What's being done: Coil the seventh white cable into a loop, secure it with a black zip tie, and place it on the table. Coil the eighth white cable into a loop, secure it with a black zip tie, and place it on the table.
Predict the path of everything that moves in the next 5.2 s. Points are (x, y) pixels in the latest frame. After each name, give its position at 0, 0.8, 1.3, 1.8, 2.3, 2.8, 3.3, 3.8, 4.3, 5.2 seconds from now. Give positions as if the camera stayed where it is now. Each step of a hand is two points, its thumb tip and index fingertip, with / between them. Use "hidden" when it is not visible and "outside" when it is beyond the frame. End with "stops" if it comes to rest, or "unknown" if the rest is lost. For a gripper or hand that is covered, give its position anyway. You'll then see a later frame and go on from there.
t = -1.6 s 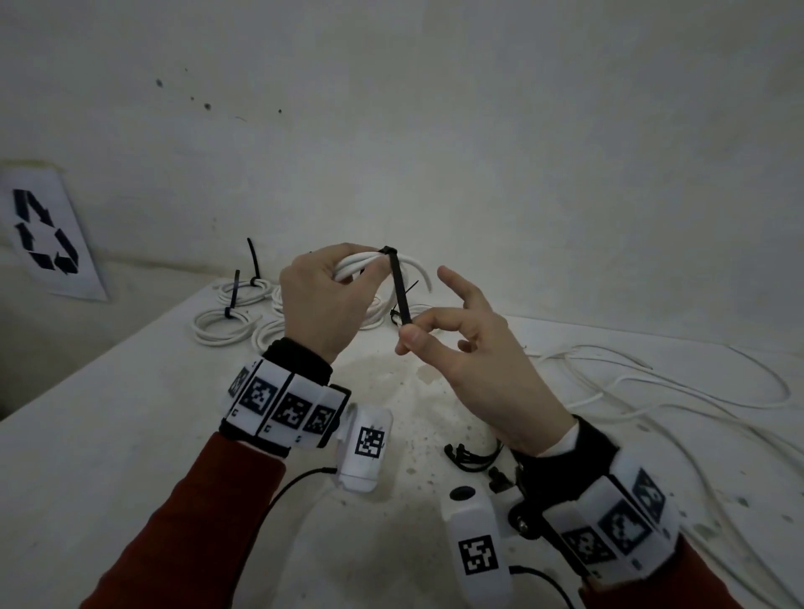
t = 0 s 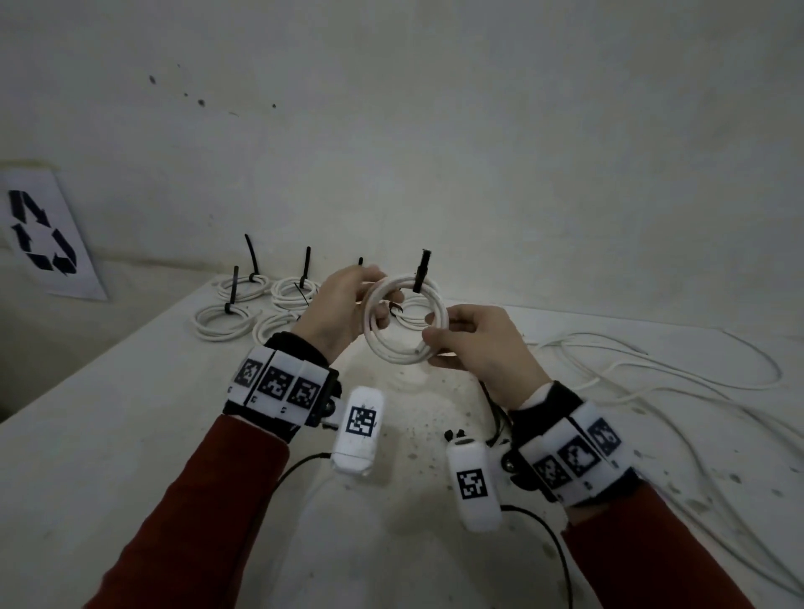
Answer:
white cable: (404, 319) (352, 346) (353, 349) (359, 353) (353, 338) (341, 345) (341, 357) (347, 372) stops
black zip tie: (422, 270) (358, 306) (360, 306) (365, 309) (364, 290) (357, 300) (346, 308) (350, 315) stops
white cable: (603, 396) (603, 396) (603, 396) (603, 396) (603, 396) (603, 396) (603, 396) (624, 455) (757, 373) (627, 203)
left hand: (379, 272)/(391, 285) (335, 347)/(326, 354) (327, 339)/(313, 348) (343, 340)/(330, 338) (342, 331)/(319, 339) (337, 336)/(323, 339) (348, 348)/(321, 345) (476, 350)/(475, 336) (631, 325)/(642, 313) (346, 132)/(354, 148)
right hand: (422, 337)/(424, 327) (377, 329)/(378, 331) (373, 339)/(383, 336) (359, 349)/(383, 342) (370, 334)/(381, 332) unknown

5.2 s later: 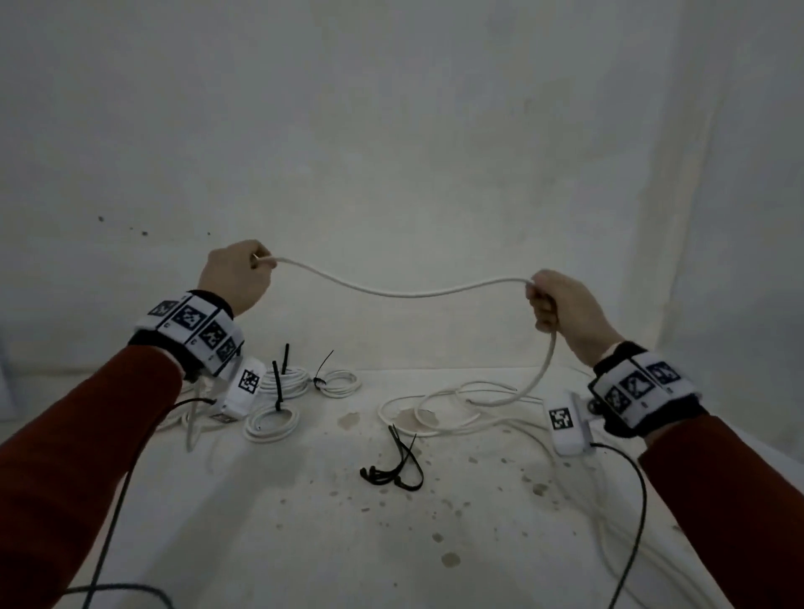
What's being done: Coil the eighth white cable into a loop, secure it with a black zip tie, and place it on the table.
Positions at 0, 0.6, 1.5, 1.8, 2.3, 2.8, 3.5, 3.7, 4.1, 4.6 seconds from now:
white cable: (402, 294) (379, 248) (400, 249) (445, 276) (358, 315) (442, 223) (378, 299) (372, 300) (362, 311) (393, 297)
left hand: (265, 259)/(272, 268) (331, 276)/(337, 285) (296, 282)/(290, 286) (359, 340)/(350, 342) (336, 291)/(332, 294) (294, 256)/(324, 228) (345, 293)/(356, 276) (345, 264)/(362, 263) (340, 252)/(340, 290) (362, 263)/(362, 285)
right hand: (533, 275)/(530, 296) (416, 228)/(415, 256) (504, 221)/(487, 207) (408, 253)/(396, 250) (358, 314)/(364, 358) (490, 195)/(477, 203) (371, 289)/(374, 324) (388, 238)/(385, 318) (379, 245)/(359, 297) (416, 234)/(422, 273)

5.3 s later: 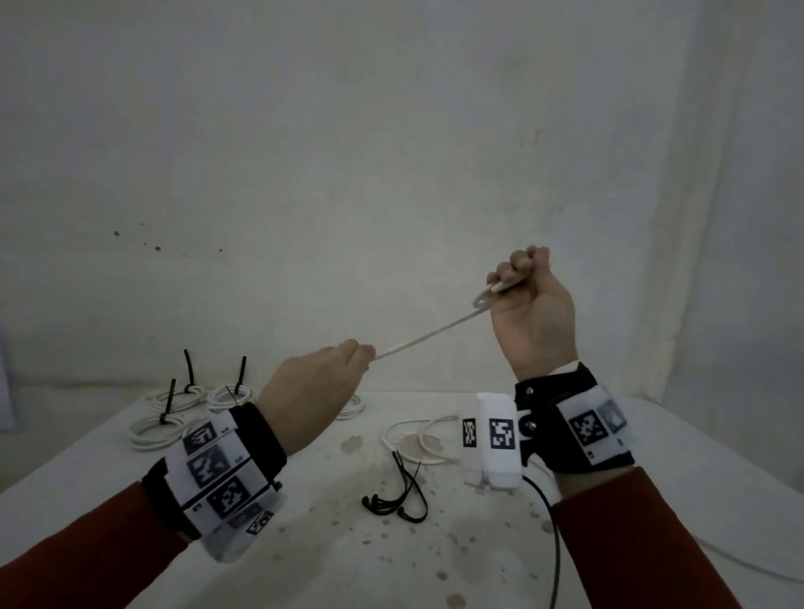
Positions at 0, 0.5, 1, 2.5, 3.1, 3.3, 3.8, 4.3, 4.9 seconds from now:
white cable: (485, 299) (416, 333) (374, 344) (347, 336) (368, 353) (365, 363) (361, 371) stops
left hand: (344, 386)/(363, 361) (344, 338)/(360, 323) (335, 300)/(371, 325) (295, 311)/(310, 334) (317, 325)/(345, 355) (323, 341)/(340, 338) (319, 334)/(342, 331) (342, 331)/(347, 337) (329, 339)/(351, 349)
right hand: (534, 251)/(531, 258) (403, 335)/(395, 364) (411, 276)/(407, 350) (371, 350)/(362, 339) (396, 344)/(395, 335) (394, 348)/(392, 339) (383, 346)/(381, 338) (384, 339)/(383, 334) (383, 342)/(380, 340)

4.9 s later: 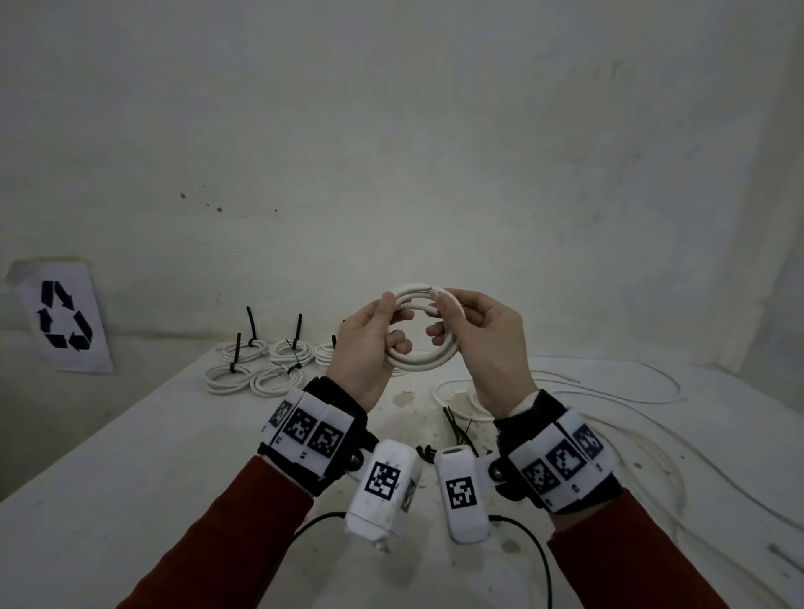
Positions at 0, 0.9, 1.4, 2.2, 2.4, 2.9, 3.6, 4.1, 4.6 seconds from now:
white cable: (421, 326) (422, 357) (432, 357) (372, 397) (376, 392) (398, 372) (427, 384) (432, 403) (433, 398)
black zip tie: (455, 433) (455, 433) (455, 433) (441, 447) (443, 440) (424, 396) (419, 337) (442, 341) (423, 351)
left hand: (388, 292)/(410, 303) (409, 321)/(407, 329) (406, 334)/(419, 349) (355, 373)/(364, 388) (361, 382)/(370, 379) (388, 360)/(397, 342) (429, 359)/(426, 361) (443, 367)/(433, 381) (417, 348)/(435, 381)
right hand: (443, 295)/(439, 294) (427, 335)/(427, 319) (450, 344)/(445, 345) (450, 475)/(464, 457) (455, 455)/(466, 449) (449, 391)/(448, 388) (435, 347)/(440, 335) (455, 335)/(468, 314) (446, 348)/(443, 337)

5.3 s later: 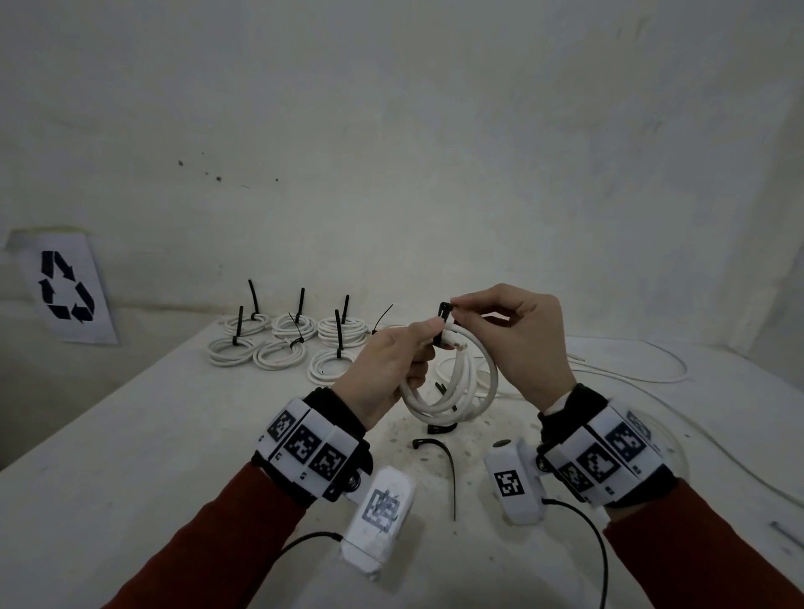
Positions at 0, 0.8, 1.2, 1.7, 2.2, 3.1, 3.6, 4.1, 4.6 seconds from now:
white cable: (448, 373) (455, 376) (456, 377) (419, 323) (408, 324) (394, 317) (390, 317) (423, 324) (438, 335)
black zip tie: (443, 316) (448, 318) (451, 320) (441, 281) (433, 283) (379, 266) (373, 267) (403, 276) (421, 287)
left hand: (444, 318)/(457, 350) (450, 319)/(448, 349) (452, 318)/(449, 348) (432, 289)/(429, 299) (427, 291)/(424, 289) (379, 278)/(391, 291) (377, 279)/(388, 292) (392, 288)/(424, 300) (408, 305)/(440, 305)
right hand: (457, 310)/(456, 303) (465, 306)/(461, 292) (471, 306)/(503, 306) (475, 280)/(457, 318) (436, 301)/(437, 323) (402, 319)/(418, 305) (425, 303)/(420, 297) (447, 297)/(435, 296) (455, 281)/(454, 287)

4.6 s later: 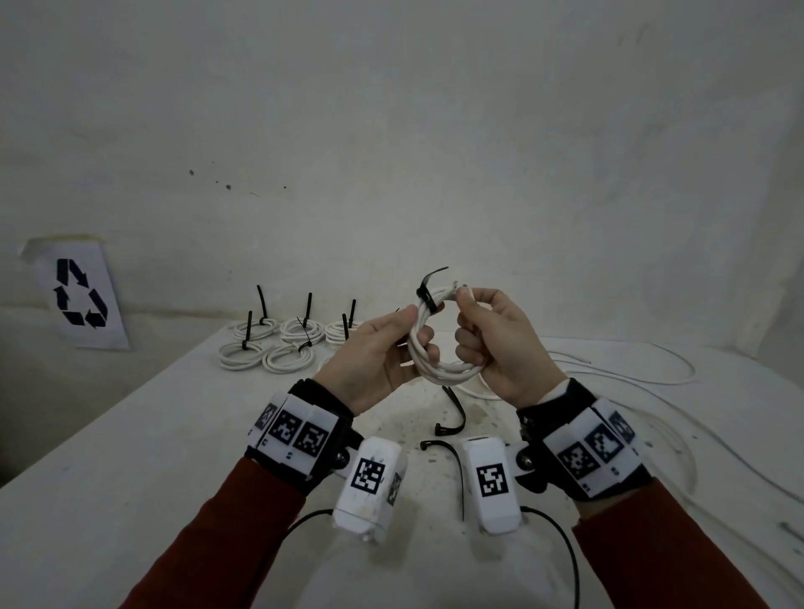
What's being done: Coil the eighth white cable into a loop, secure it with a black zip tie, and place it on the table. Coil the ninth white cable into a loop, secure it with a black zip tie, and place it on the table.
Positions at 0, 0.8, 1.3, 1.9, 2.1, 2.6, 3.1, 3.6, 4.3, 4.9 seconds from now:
white cable: (445, 337) (428, 343) (400, 366) (393, 364) (395, 363) (396, 366) stops
black zip tie: (428, 290) (413, 309) (388, 330) (383, 330) (384, 331) (406, 333) stops
white cable: (647, 417) (647, 417) (647, 417) (647, 417) (647, 417) (566, 394) (607, 423) (566, 247) (544, 194) (540, 176)
left hand: (415, 308)/(446, 308) (403, 323)/(416, 324) (385, 374)/(380, 363) (388, 365)/(366, 375) (385, 366)/(362, 371) (440, 348)/(440, 345) (564, 375)/(571, 356) (559, 246)/(565, 267) (497, 211)/(502, 218) (488, 144)/(493, 177)
right hand: (460, 285)/(459, 290) (444, 321)/(434, 325) (416, 371)/(415, 372) (405, 362)/(411, 359) (411, 359)/(413, 357) (552, 387)/(572, 380) (627, 424)/(635, 428) (634, 254)/(619, 272) (648, 237)/(628, 256) (637, 249)/(615, 262)

